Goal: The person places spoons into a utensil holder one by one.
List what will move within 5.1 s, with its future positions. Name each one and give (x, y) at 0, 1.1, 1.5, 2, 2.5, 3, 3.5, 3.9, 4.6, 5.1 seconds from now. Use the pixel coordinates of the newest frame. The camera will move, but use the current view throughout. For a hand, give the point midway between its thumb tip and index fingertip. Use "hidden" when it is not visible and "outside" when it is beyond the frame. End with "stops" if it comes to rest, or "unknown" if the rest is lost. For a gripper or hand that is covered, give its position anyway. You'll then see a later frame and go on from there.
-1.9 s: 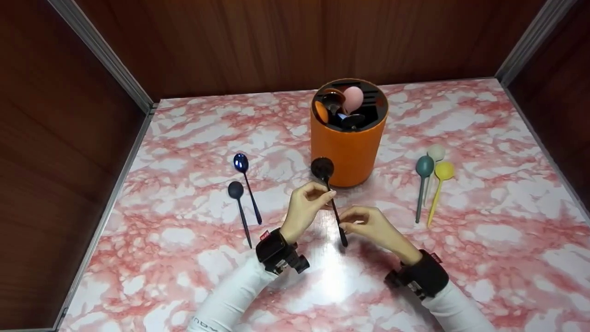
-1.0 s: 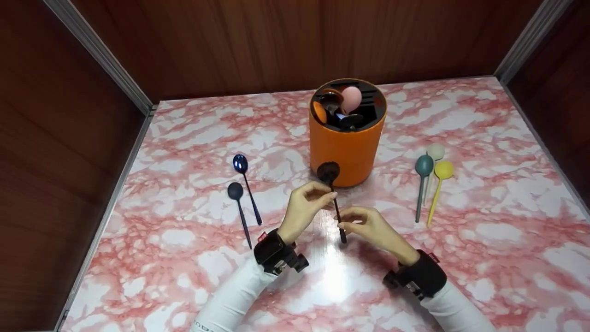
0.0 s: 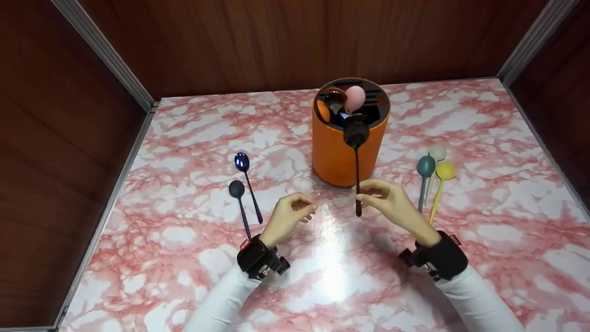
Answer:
glossy black spoon: (357, 168) (375, 120) (380, 99) (389, 73) (387, 54) (381, 59) (377, 64) (368, 106) (384, 108) (378, 99)
left hand: (320, 203) (309, 216) (308, 218) (306, 218) (306, 219) stops
right hand: (362, 190) (375, 148) (377, 130) (383, 106) (382, 85) (375, 91) (374, 95) (373, 99) (393, 100) (406, 108)

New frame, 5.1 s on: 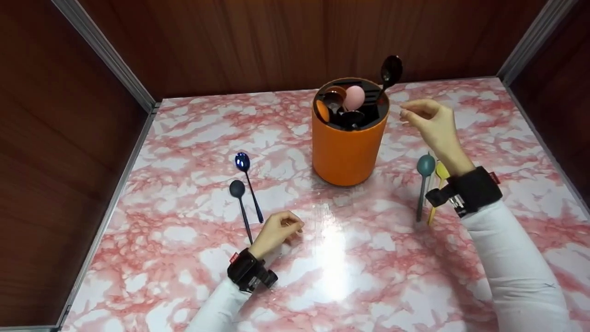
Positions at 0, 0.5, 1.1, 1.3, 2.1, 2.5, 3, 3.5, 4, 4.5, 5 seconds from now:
right hand: (405, 107) (412, 121) (421, 136) (424, 143) (426, 162) (428, 171) (427, 176) stops

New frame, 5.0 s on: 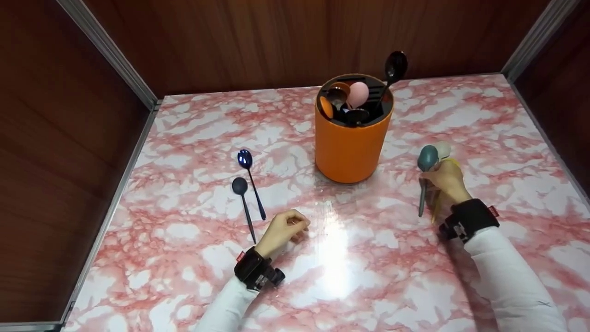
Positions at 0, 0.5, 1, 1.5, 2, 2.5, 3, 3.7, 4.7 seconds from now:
teal spoon: (424, 180) (429, 162) (427, 144) (424, 129) (422, 113) (420, 90) (408, 67) (382, 76) (374, 100)
right hand: (430, 174) (434, 154) (431, 135) (428, 119) (426, 104) (423, 82) (410, 61) (386, 70) (378, 93)

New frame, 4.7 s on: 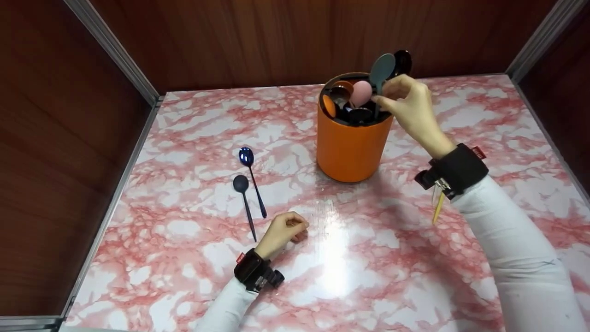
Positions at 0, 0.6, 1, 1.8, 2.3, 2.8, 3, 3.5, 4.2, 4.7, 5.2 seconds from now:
teal spoon: (377, 99) (375, 102) (349, 118) stops
left hand: (312, 222) (312, 222) (312, 222) (312, 221) (312, 219) (310, 217) (310, 216) (304, 207) (284, 184) (275, 171) (264, 165)
right hand: (381, 92) (380, 97) (385, 98) (392, 118) (390, 140) (386, 154) (386, 159) (385, 173) (389, 182) (390, 187) (394, 187)

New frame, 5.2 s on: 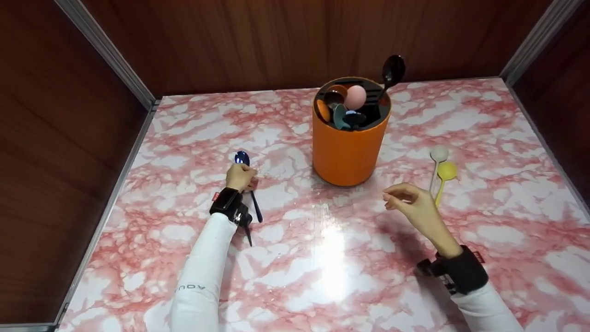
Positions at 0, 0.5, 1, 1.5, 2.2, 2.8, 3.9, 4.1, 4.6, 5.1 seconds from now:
metallic blue spoon: (252, 190) (252, 190) (252, 190) (253, 184) (256, 181) (266, 169) (276, 171) (280, 175) (291, 183) (305, 192)
left hand: (260, 169) (251, 167) (249, 167) (250, 167) (254, 167) (261, 155) (273, 156) (278, 159) (292, 165) (305, 171)
right hand: (389, 191) (391, 194) (394, 195) (396, 196) (395, 197) (395, 199) (390, 198) (388, 198) (379, 199) (362, 203)

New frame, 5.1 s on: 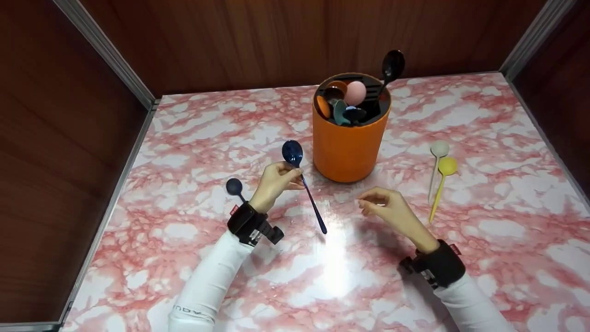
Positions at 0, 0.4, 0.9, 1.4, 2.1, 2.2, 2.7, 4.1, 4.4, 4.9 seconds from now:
metallic blue spoon: (306, 185) (313, 188) (323, 191) (327, 194) (330, 195) (330, 195) (335, 192) (368, 157) (377, 141) (383, 121)
left hand: (306, 167) (312, 170) (322, 172) (324, 175) (330, 177) (330, 177) (329, 179) (302, 192) stops
right hand: (363, 198) (352, 202) (341, 206) (338, 210) (340, 212) (340, 213) (343, 210) (372, 177) (377, 164) (383, 144)

